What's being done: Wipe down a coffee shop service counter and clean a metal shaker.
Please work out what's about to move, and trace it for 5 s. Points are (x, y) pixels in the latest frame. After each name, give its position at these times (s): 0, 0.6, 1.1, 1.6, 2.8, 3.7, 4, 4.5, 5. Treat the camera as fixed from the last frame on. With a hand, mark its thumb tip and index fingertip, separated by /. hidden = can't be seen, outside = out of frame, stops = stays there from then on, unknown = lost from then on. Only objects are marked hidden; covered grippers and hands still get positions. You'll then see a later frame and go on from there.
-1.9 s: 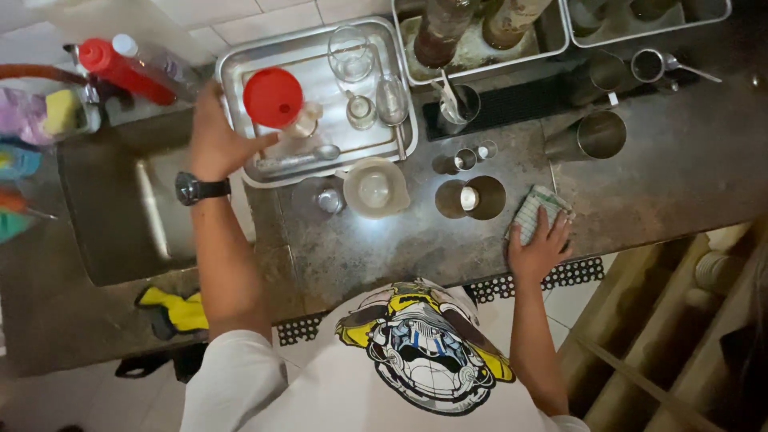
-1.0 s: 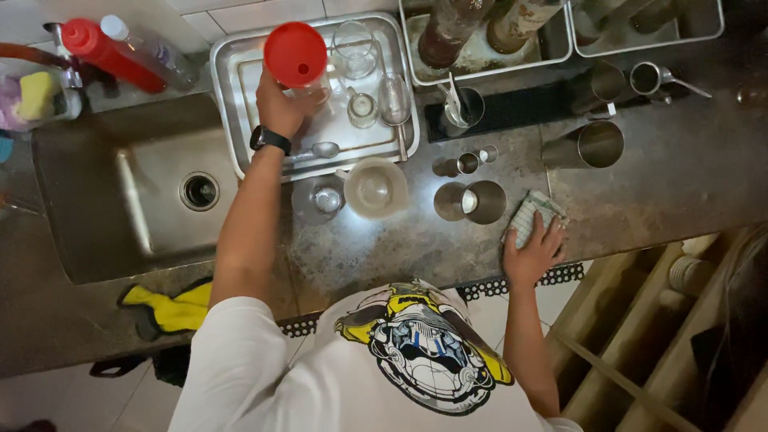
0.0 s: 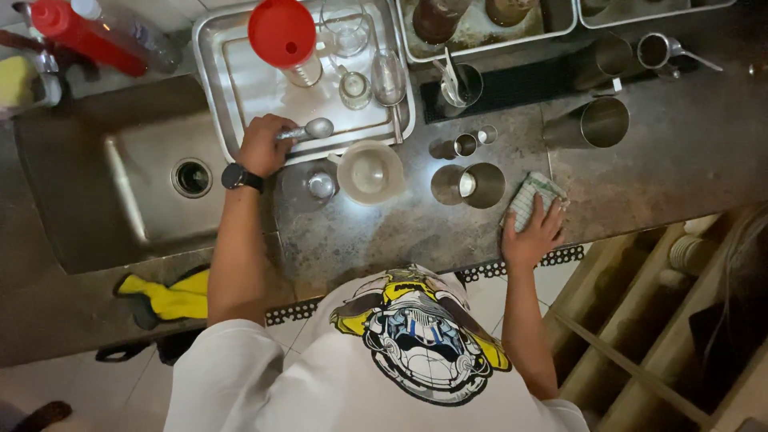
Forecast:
green and white checked cloth: (534, 200) (531, 202) (530, 204) (532, 205) (534, 211) (604, 220) (550, 239) (581, 226) (567, 224)
clear plastic cup: (310, 186) (310, 186) (283, 181) stops
left hand: (295, 142)/(294, 128) (296, 215)/(284, 142) (313, 202)/(262, 162) (375, 210)/(346, 199) (392, 231)/(362, 206) (395, 239)/(359, 212) (396, 241)/(356, 213) (394, 240)/(357, 215) (384, 236)/(351, 210)
right hand: (510, 208)/(538, 194) (508, 211)/(534, 195) (509, 213)/(536, 198) (514, 215)/(538, 199) (509, 219)/(540, 193) (585, 234)/(595, 208) (522, 253)/(535, 225) (553, 227)/(579, 203) (542, 222)/(569, 205)

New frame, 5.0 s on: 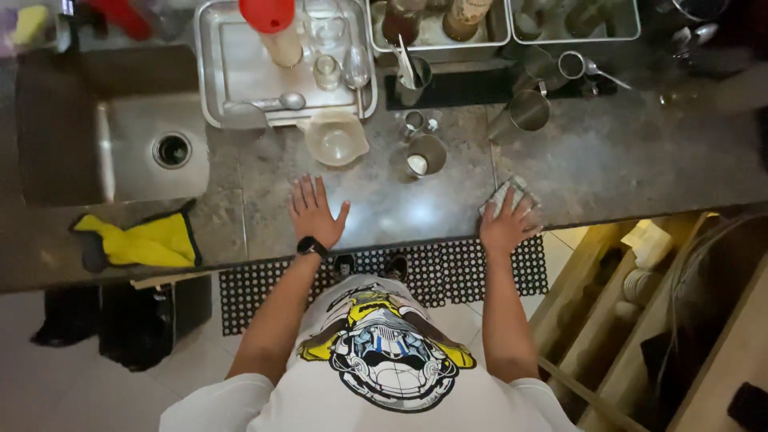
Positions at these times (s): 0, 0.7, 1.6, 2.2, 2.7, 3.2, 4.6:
green and white checked cloth: (511, 202) (473, 208) (460, 209) (458, 202) (478, 191) (493, 200) (575, 186)
left hand: (347, 204)/(318, 178) (350, 209)/(320, 181) (348, 214)/(328, 185) (347, 210)/(331, 184) (345, 207)/(329, 180) (346, 208)/(329, 179) (423, 236)/(417, 206)
right hand: (491, 201)/(512, 184) (456, 209)/(474, 192) (437, 212)/(456, 194) (431, 203)/(459, 184) (455, 191)/(480, 178) (480, 192)/(501, 182) (549, 182)/(575, 171)

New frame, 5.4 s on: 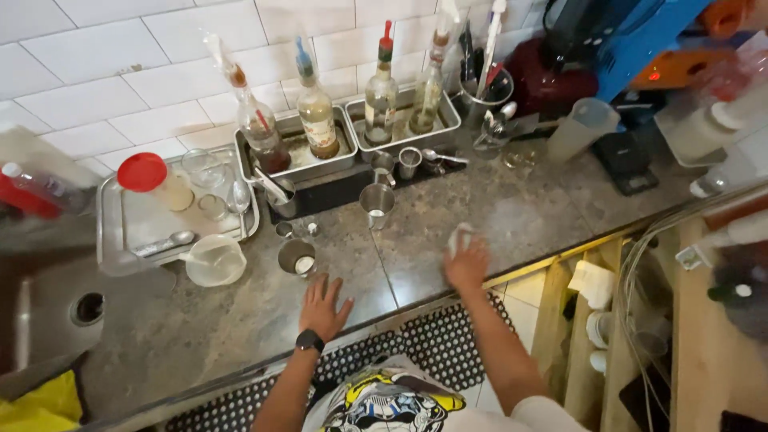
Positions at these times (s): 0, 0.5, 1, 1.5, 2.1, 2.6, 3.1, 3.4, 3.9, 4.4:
green and white checked cloth: (463, 244) (444, 255) (428, 265) (443, 248) (482, 227) (433, 247) (466, 215) (430, 236) (460, 235) (482, 245)
left hand: (351, 299)/(340, 279) (353, 303)/(349, 278) (363, 300)/(357, 277) (369, 290)/(361, 268) (367, 292)/(358, 268) (378, 285)/(370, 263) (391, 279)/(392, 254) (392, 275)/(392, 248) (389, 277)/(387, 260) (393, 282)/(387, 254)
right hand: (444, 249)/(462, 231) (429, 268)/(439, 242) (410, 279)/(416, 255) (427, 257)/(434, 235) (463, 233)/(480, 212) (419, 261)/(421, 236) (446, 223)/(465, 203) (407, 254)/(422, 226) (437, 243)/(456, 219) (459, 252)/(480, 231)

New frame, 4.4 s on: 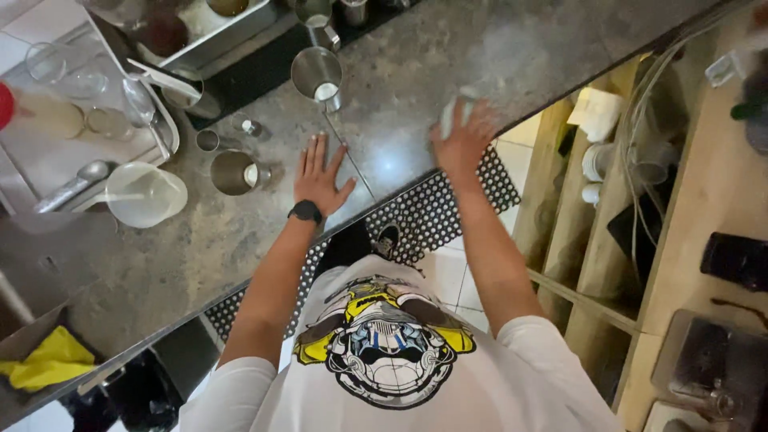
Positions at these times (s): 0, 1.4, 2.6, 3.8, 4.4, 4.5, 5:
green and white checked cloth: (462, 116) (392, 133) (483, 120) (427, 137) (431, 152) (463, 124) (410, 146)
left hand: (356, 178)/(344, 143) (351, 166)/(344, 140) (338, 165)/(332, 137) (347, 162)/(341, 135) (354, 127)/(350, 113) (347, 134)/(343, 127) (349, 151)/(346, 131)
right hand: (435, 128)/(460, 97) (371, 149)/(378, 119) (460, 118)/(485, 94) (411, 152)/(413, 118) (412, 174)/(427, 145) (438, 135)/(459, 107) (384, 159)/(382, 127)

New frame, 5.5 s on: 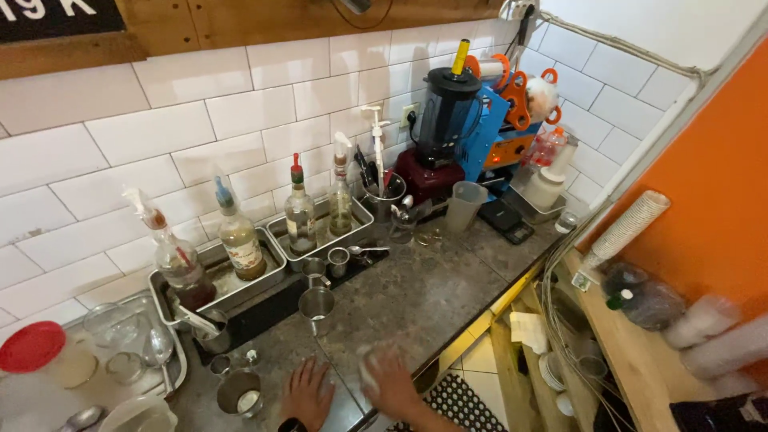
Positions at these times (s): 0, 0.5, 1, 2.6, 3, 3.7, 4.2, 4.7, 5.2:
green and white checked cloth: (378, 365) (408, 326) (427, 318) (358, 392) (436, 319) (402, 328) (379, 352) (428, 309) (423, 326)
left hand: (334, 384)/(326, 363) (335, 389)/(328, 367) (334, 397)/(328, 378) outside/(390, 410) outside/(382, 431) outside/(396, 393) (414, 403)/(415, 404) outside/(450, 370) (346, 429)/(336, 397)
right hand: (362, 386)/(362, 357) (396, 333)/(403, 311) (410, 325)/(423, 304) (353, 415)/(348, 383) (417, 327)/(429, 306) (390, 344)/(394, 322) (365, 370)/(369, 340) (410, 314)/(423, 294) (407, 344)/(412, 319)

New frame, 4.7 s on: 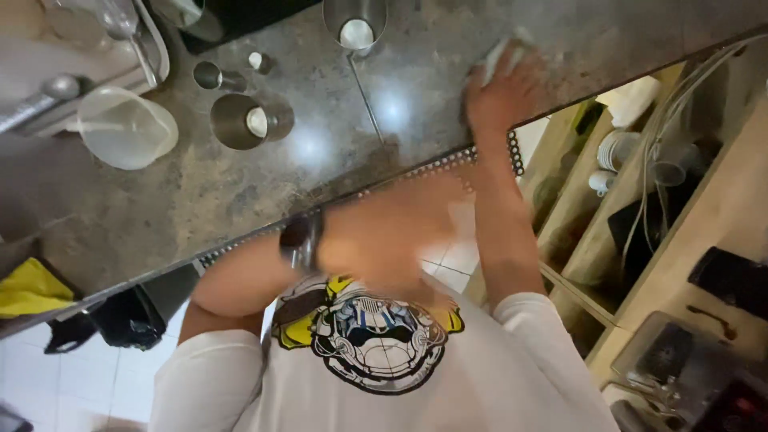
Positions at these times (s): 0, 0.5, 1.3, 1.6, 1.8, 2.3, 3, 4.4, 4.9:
green and white checked cloth: (504, 68) (485, 92) (485, 105) (399, 161) (487, 113) (401, 158) (376, 127) (387, 152) (422, 107)
left hand: (427, 326)/(508, 219) (352, 176)/(349, 142) (349, 177)/(346, 148) (350, 175)/(347, 147) (350, 175)/(348, 146) (352, 177)/(349, 147) (347, 175)/(345, 144) (335, 182)/(330, 149) (333, 182)/(328, 151)
right hand: (476, 66)/(509, 42) (454, 108)/(475, 76) (455, 115)/(480, 89) (385, 179)/(386, 147) (459, 126)/(480, 100) (384, 180)/(384, 144) (364, 140)/(366, 107) (374, 159)/(378, 127) (401, 112)/(425, 86)

